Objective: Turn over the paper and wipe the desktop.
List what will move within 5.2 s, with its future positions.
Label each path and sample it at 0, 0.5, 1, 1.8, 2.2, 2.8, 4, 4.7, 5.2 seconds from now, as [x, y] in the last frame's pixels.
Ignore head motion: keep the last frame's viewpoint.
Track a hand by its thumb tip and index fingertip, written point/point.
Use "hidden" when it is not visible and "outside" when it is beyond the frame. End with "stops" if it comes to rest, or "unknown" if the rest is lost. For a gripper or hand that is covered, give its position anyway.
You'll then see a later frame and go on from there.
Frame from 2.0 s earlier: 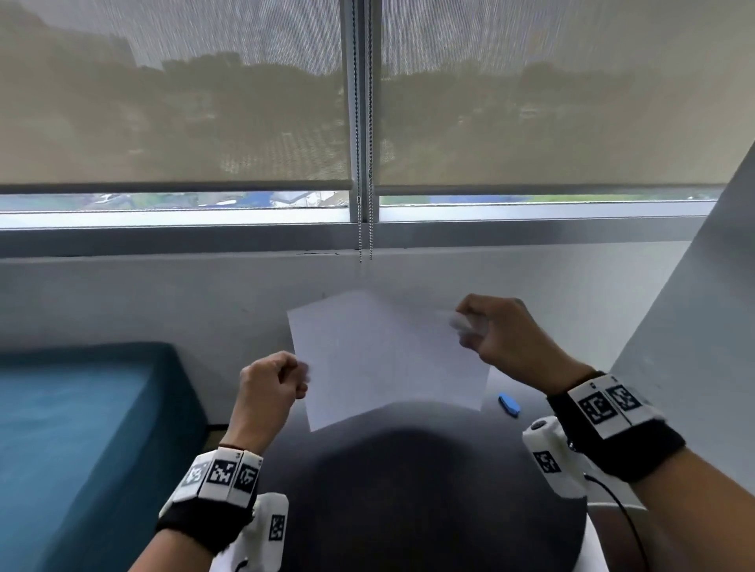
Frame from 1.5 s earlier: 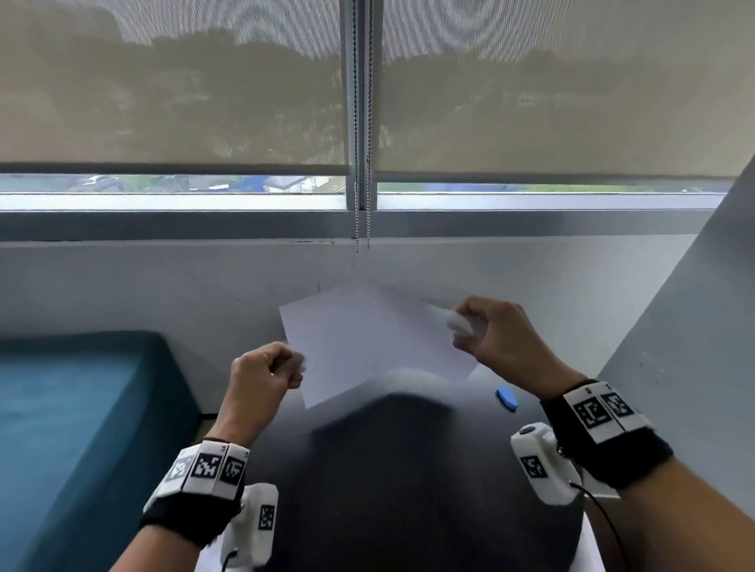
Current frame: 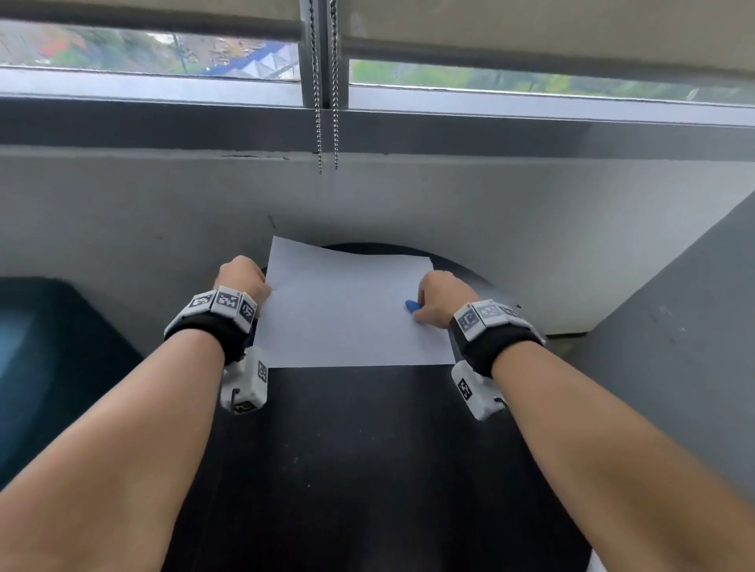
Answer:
left hand: [259, 291]/[262, 296] [232, 375]/[195, 359] [370, 511]/[337, 409] [324, 452]/[271, 375] [427, 474]/[389, 383] [441, 462]/[410, 370] [431, 472]/[360, 403] [391, 512]/[300, 443] [392, 509]/[330, 438]
right hand: [411, 306]/[429, 306] [447, 357]/[462, 342] [512, 412]/[512, 374] [523, 410]/[509, 376] [522, 410]/[507, 378] [517, 406]/[507, 378] [520, 412]/[508, 380] [524, 414]/[508, 379] [529, 422]/[514, 381]

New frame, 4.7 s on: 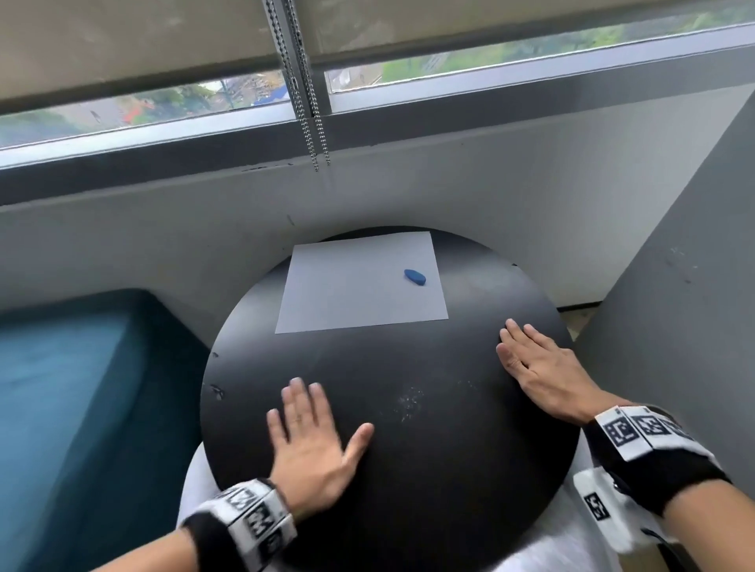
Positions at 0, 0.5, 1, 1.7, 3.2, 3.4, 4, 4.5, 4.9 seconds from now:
brown plastic waste bin: [662, 421] [662, 421] [662, 421] [662, 421] [662, 421] [662, 421] [662, 421] [662, 421] [651, 469]
left hand: [371, 420]/[311, 384] [382, 427]/[336, 381] [498, 432]/[445, 373] [548, 441]/[510, 366] [587, 399]/[515, 354] [479, 425]/[406, 376] [544, 369]/[502, 322] [581, 457]/[560, 385] [561, 415]/[482, 367]
right hand: [501, 350]/[499, 328] [514, 361]/[503, 329] [522, 370]/[505, 328] [521, 368]/[510, 330] [537, 342]/[511, 327] [544, 330]/[516, 324] [554, 325]/[522, 321] [652, 335]/[598, 337] [675, 510]/[680, 524]

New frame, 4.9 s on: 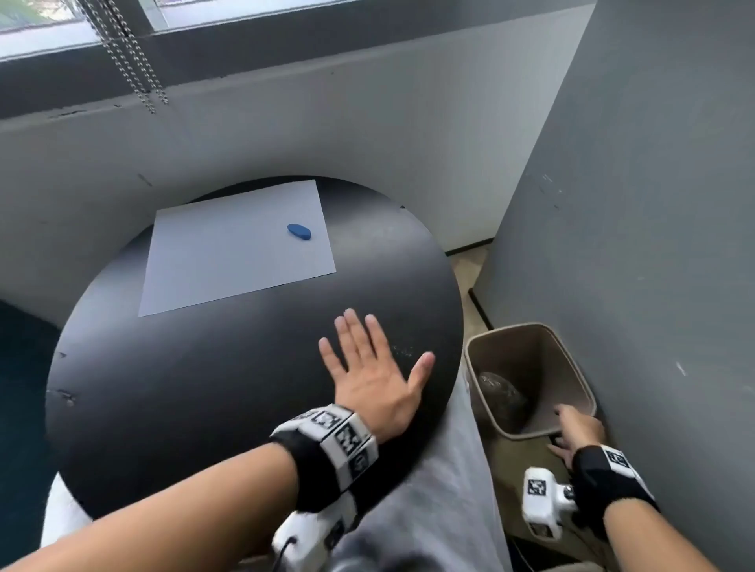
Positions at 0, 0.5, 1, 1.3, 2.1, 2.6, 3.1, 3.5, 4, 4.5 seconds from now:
brown plastic waste bin: [527, 380] [525, 380] [551, 377] [557, 396] [545, 404] [536, 420] [533, 414] [543, 409] [550, 386] [513, 381]
left hand: [435, 352]/[369, 317] [414, 324]/[378, 292] [474, 370]/[405, 315] [529, 377]/[491, 315] [553, 443]/[494, 368] [440, 328]/[400, 271] [367, 356]/[313, 317] [516, 374]/[462, 318] [537, 395]/[508, 343] [425, 339]/[407, 293]
right hand: [550, 408]/[556, 418] [537, 403]/[550, 404] [552, 389]/[572, 399] [544, 404]/[563, 408] [521, 434]/[531, 444] [523, 442]/[544, 452] [520, 440]/[539, 451] [530, 433]/[543, 447] [527, 413]/[538, 416] [520, 433]/[524, 424]

